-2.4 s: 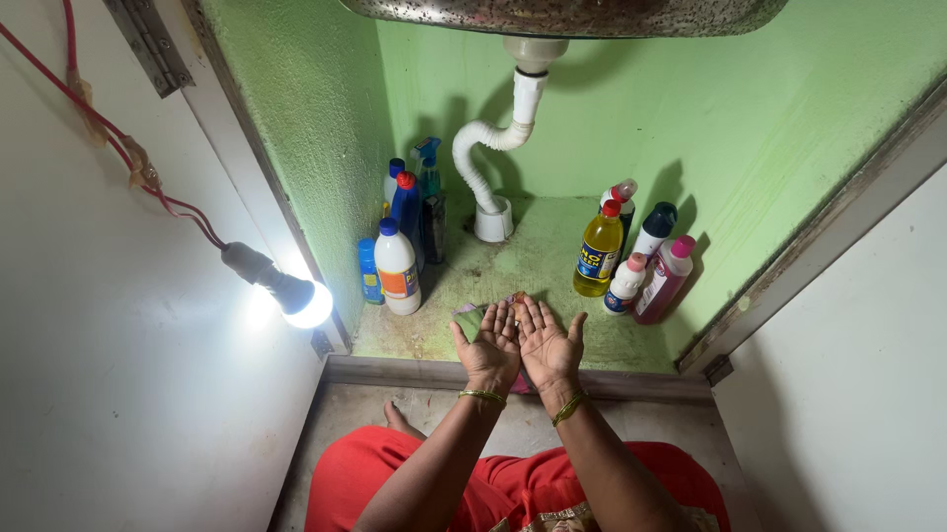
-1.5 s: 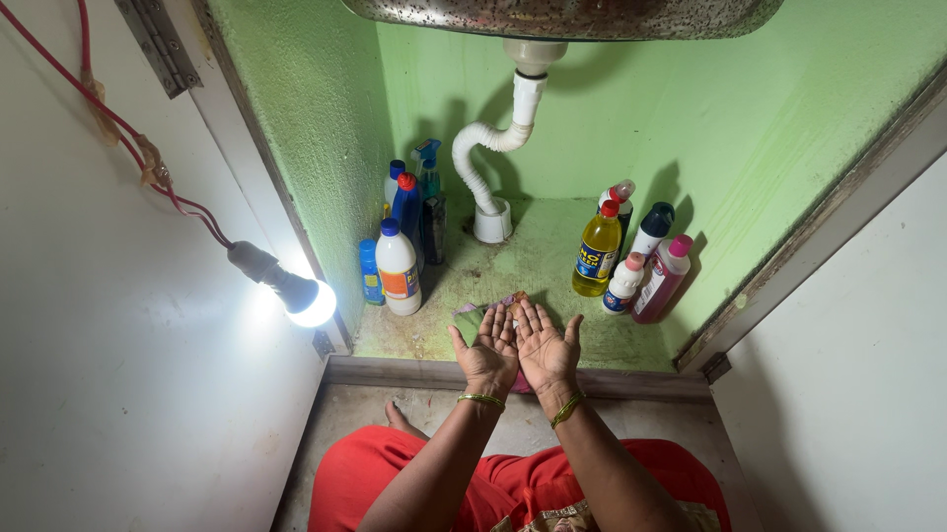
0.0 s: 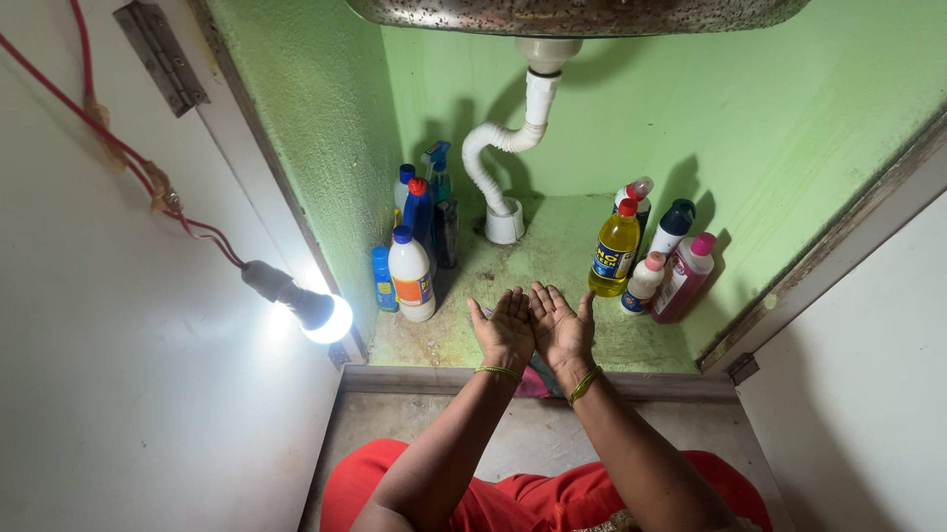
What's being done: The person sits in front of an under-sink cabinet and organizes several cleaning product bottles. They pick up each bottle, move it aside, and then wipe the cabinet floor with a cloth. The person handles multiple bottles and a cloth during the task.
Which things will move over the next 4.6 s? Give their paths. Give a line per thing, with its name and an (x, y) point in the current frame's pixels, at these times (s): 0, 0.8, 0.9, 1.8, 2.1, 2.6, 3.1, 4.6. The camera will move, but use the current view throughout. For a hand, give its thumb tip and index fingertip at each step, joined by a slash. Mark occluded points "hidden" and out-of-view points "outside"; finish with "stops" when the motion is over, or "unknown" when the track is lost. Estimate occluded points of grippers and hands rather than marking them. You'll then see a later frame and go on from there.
white bottle with blue cap and orange label: (410, 276) (410, 276) (410, 276) (410, 276) (410, 276) (408, 261) (412, 269) (356, 397)
left hand: (468, 302)/(512, 291) (471, 298)/(518, 287) (471, 298)/(518, 287) (450, 299)/(485, 281) (399, 286)/(397, 267) (379, 262)/(383, 249) (386, 275)/(394, 258) (342, 386)/(344, 377)
right hand: (594, 292)/(546, 284) (600, 291)/(551, 285) (600, 292)/(551, 285) (576, 284)/(530, 277) (488, 257)/(470, 256) (409, 261)/(414, 228) (415, 279)/(421, 237) (350, 418)/(353, 377)

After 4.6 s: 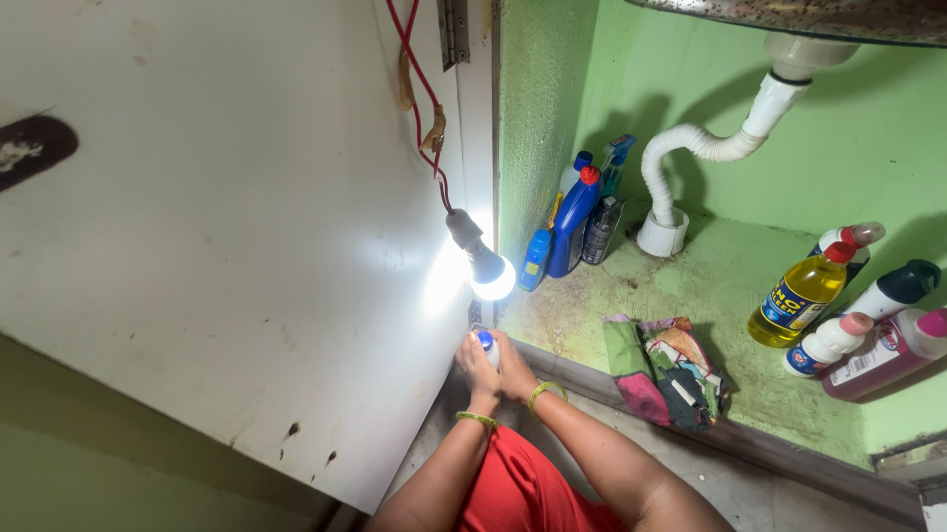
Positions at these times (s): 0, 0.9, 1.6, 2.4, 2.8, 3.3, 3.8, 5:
white bottle with blue cap and orange label: (487, 352) (471, 363) stops
small light-blue bottle: (534, 260) (534, 260) (543, 247) (546, 269) (540, 310) (521, 357) (509, 358) (508, 376)
left hand: (474, 337)/(475, 330) (527, 334)/(505, 311) (528, 242)/(527, 234) (528, 259)/(538, 249) (522, 295)/(533, 294) (506, 329)/(527, 359) (518, 345)/(495, 352) (572, 345)/(576, 335)
right hand: (475, 369)/(486, 333) (499, 328)/(490, 318) (547, 267)/(565, 229) (543, 281)/(555, 243) (535, 325)/(548, 287) (519, 376)/(526, 339) (509, 376)/(504, 362) (568, 352)/(569, 332)

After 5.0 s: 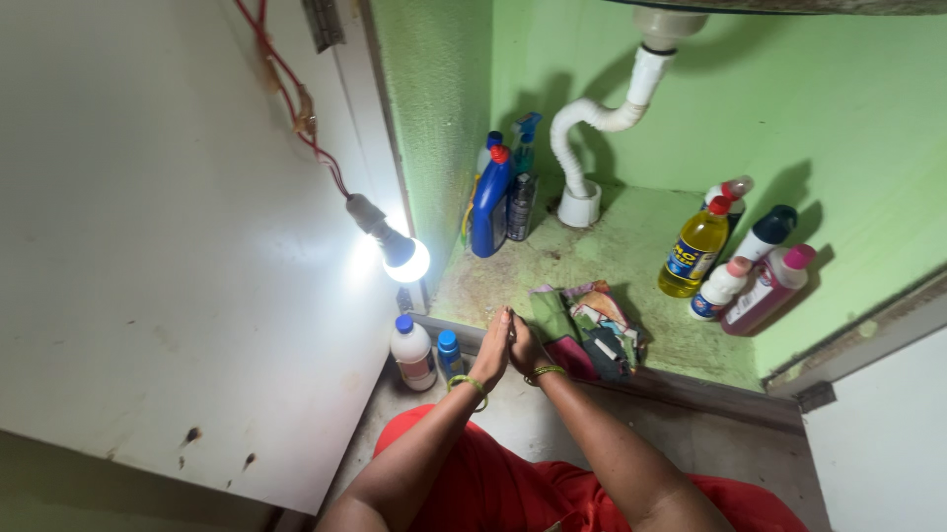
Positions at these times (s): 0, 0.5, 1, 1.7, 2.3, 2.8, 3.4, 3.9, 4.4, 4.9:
small white bottle with peach cap: (719, 288) (719, 288) (728, 274) (736, 282) (724, 361) (786, 445) (805, 447) stops
left hand: (502, 316)/(508, 306) (610, 282)/(618, 285) (722, 248)/(734, 246) (734, 260)/(745, 259) (735, 333)/(750, 326) (798, 393)/(824, 402) (803, 400)/(834, 427) (805, 413)/(806, 426) (796, 384)/(809, 392) (784, 273)/(794, 297)
right hand: (501, 324)/(501, 305) (604, 304)/(617, 276) (715, 278)/(750, 253) (741, 275)/(753, 262) (741, 341)/(751, 329) (804, 417)/(821, 400) (828, 422)/(821, 423) (810, 424)/(804, 426) (812, 395)/(814, 390) (789, 286)/(833, 270)

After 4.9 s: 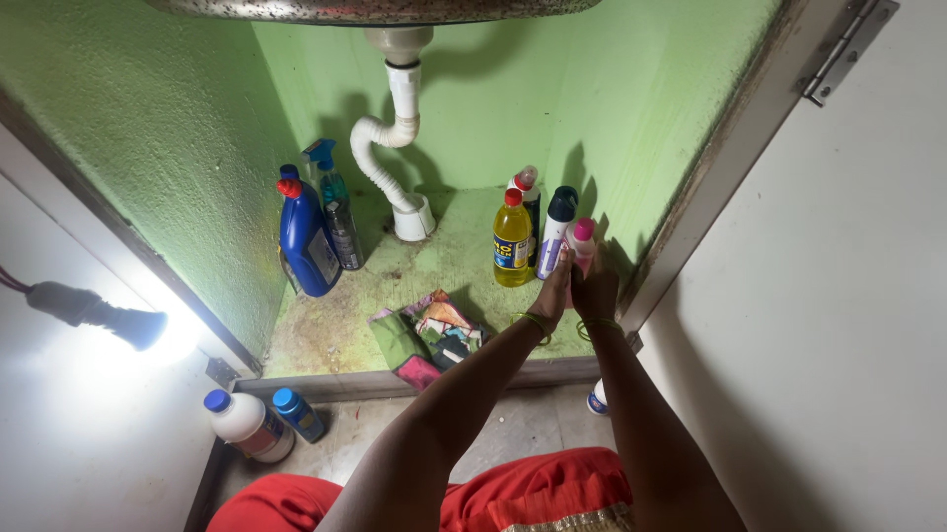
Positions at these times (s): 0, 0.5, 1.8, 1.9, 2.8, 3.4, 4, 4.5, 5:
pink liquid bottle with pink cap: (580, 259) (583, 258) (633, 403) (640, 412) (650, 435) (645, 440) (647, 439) (653, 431) (653, 431)
left hand: (564, 251)/(579, 268) (558, 247)/(576, 246) (607, 384)/(618, 372) (615, 386)/(626, 377) (640, 409)/(654, 407) (632, 406)/(649, 420) (638, 418)/(659, 422) (591, 346)/(616, 348) (510, 207)/(509, 194)
right hand: (573, 261)/(600, 238) (570, 252)/(593, 236) (623, 396)/(647, 368) (628, 403)/(655, 377) (640, 423)/(665, 405) (636, 426)/(654, 416) (645, 417)/(668, 404) (609, 350)/(610, 338) (532, 219)/(537, 197)

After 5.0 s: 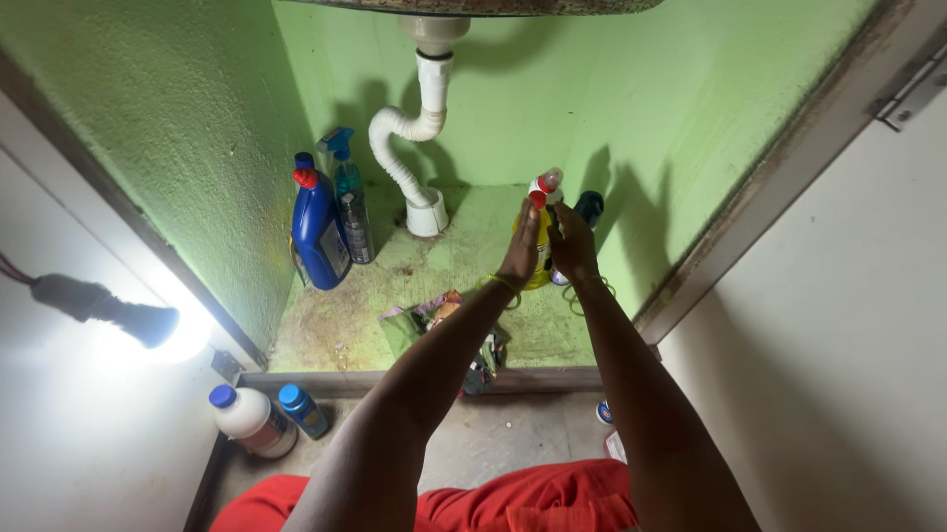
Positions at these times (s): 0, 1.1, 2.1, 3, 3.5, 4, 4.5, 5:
yellow liquid bottle with red cap: (537, 241) (582, 334) (600, 414) (596, 412) (597, 414) (601, 420) (596, 401) (596, 401)
left hand: (531, 213)/(529, 198) (574, 317)/(587, 295) (590, 373)/(610, 374) (585, 367)/(603, 371) (587, 373)/(604, 369) (596, 376)/(618, 359) (590, 249)/(590, 235) (584, 206)/(580, 202)
right hand: (552, 224)/(558, 202) (585, 315)/(598, 298) (602, 391)/(617, 374) (602, 386)/(613, 367) (604, 385)/(617, 364) (608, 376)/(621, 357) (591, 261)/(606, 232) (577, 229)/(613, 200)

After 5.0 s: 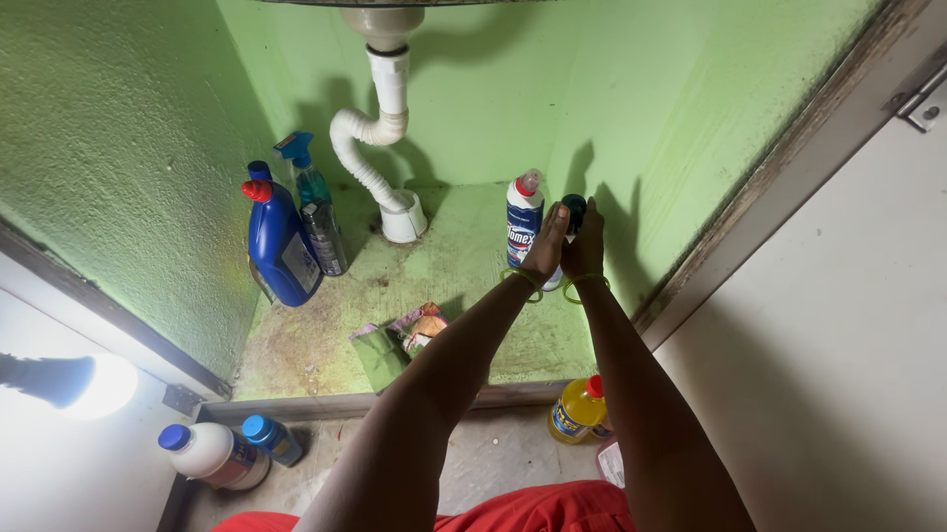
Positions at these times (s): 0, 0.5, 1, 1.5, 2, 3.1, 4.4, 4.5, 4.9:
white and purple aerosol can with dark cap: (567, 236) (557, 283) (557, 402) (595, 464) (595, 468) (586, 467) (579, 444) stops
left hand: (561, 209)/(558, 202) (536, 279)/(546, 256) (524, 402)/(555, 366) (568, 439)/(594, 422) (578, 435)/(602, 435) (567, 416)/(594, 411) (512, 205)/(515, 195) (510, 195)/(507, 187) (508, 210)/(511, 198)
right hand: (556, 231)/(593, 199) (548, 273)/(575, 251) (556, 392)/(585, 351) (598, 452)/(608, 405) (604, 453)/(611, 415) (586, 425)/(593, 384) (520, 223)/(565, 185) (518, 217)/(568, 178) (516, 224)/(539, 203)

